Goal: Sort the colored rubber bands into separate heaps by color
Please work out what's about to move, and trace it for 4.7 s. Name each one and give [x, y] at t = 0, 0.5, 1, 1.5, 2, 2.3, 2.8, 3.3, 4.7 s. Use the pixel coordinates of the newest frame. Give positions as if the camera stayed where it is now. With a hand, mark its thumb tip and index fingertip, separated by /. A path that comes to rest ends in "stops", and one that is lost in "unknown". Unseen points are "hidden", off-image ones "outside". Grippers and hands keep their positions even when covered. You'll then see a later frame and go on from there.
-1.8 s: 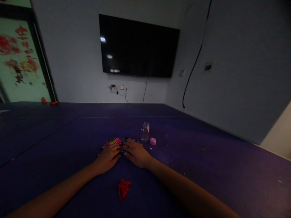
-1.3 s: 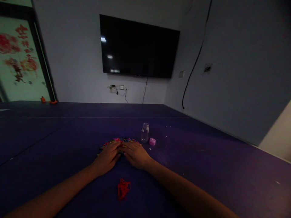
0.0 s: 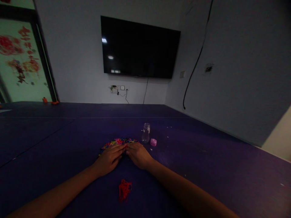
pile of multicolored rubber bands: [121, 142] [121, 142] [121, 142] [121, 142] [125, 148] stops
red rubber band: [126, 148] [124, 150] [127, 167] [124, 179] hidden hidden hidden hidden hidden
left hand: [120, 156]/[129, 151] [120, 155]/[126, 154] [123, 167]/[127, 171] [124, 169]/[129, 171] [115, 151]/[119, 150] [119, 155]/[122, 148] [118, 153]/[119, 146] [119, 153]/[121, 146] [118, 149]/[121, 144]
right hand: [127, 152]/[123, 150] [126, 155]/[122, 153] [132, 157]/[132, 160] [133, 149]/[133, 157] [139, 144]/[133, 141] [133, 149]/[129, 142] [132, 149]/[127, 147] stops

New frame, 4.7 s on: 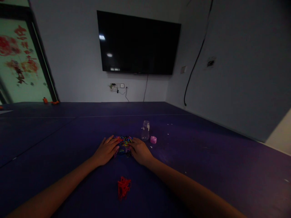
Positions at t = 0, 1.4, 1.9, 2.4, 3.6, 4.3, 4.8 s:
red rubber band: hidden hidden hidden [124, 144] [125, 145] [124, 147] [121, 182]
left hand: [118, 147]/[121, 142] [118, 153]/[126, 143] [120, 153]/[125, 142] [120, 153]/[125, 140] [121, 157]/[126, 143] [117, 155]/[124, 144] [114, 157]/[121, 141]
right hand: [130, 148]/[126, 146] [127, 152]/[120, 147] [127, 153]/[120, 147] [127, 152]/[121, 146] [128, 153]/[120, 150] [127, 155]/[120, 151] [124, 184]/[125, 184]

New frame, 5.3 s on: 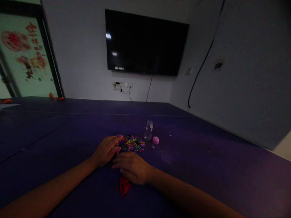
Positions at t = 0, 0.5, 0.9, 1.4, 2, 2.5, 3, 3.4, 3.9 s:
pile of multicolored rubber bands: [128, 144] [128, 144] [128, 144] [121, 144] stops
red rubber band: [114, 168] [117, 174] [117, 187] stops
left hand: [116, 148]/[123, 138] [116, 147]/[122, 138] [117, 142]/[118, 143] [106, 138]/[109, 136] [109, 140]/[110, 135] [109, 136]/[110, 132] [108, 140]/[110, 135] [110, 141]/[111, 136] [110, 137]/[109, 134]
right hand: [121, 172]/[112, 169] [119, 164]/[113, 170] [123, 157]/[121, 167] [135, 146]/[131, 144] [133, 149]/[130, 144] [132, 149]/[129, 145] stops

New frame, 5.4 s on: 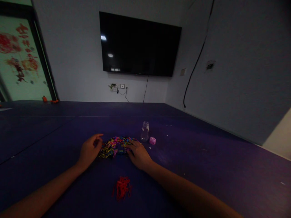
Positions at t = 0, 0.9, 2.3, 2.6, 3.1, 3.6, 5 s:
left hand: [102, 141]/[104, 137] [99, 146]/[105, 138] [105, 146]/[106, 140] [102, 148]/[108, 141] [104, 145]/[104, 139] [103, 143]/[103, 139] [102, 141]/[102, 140]

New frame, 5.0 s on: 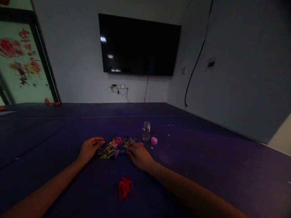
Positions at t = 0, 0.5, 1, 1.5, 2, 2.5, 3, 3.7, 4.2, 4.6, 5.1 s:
red rubber band: hidden hidden hidden hidden hidden [103, 144] [103, 145] [102, 144] [102, 143] [120, 155] [124, 182]
left hand: [104, 142]/[103, 141] [103, 146]/[105, 144] [104, 148]/[107, 144] [104, 145]/[106, 142] [104, 146]/[105, 141] [103, 144]/[105, 144] [104, 145]/[104, 147] [103, 143]/[103, 145] [102, 142]/[104, 144] [119, 154]/[120, 157] [123, 171]/[129, 168]

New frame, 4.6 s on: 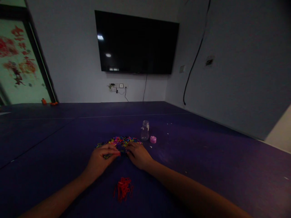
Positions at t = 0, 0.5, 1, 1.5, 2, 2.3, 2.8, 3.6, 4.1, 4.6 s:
red rubber band: [119, 154] [123, 181] hidden hidden hidden hidden hidden hidden hidden hidden
left hand: [117, 154]/[119, 156] [122, 170]/[128, 168] [103, 151]/[107, 149] [105, 147]/[108, 145] [103, 149]/[106, 150] [105, 149]/[108, 149] [104, 145]/[104, 149] [102, 145]/[102, 147] [102, 145]/[103, 148] [101, 143]/[102, 145]

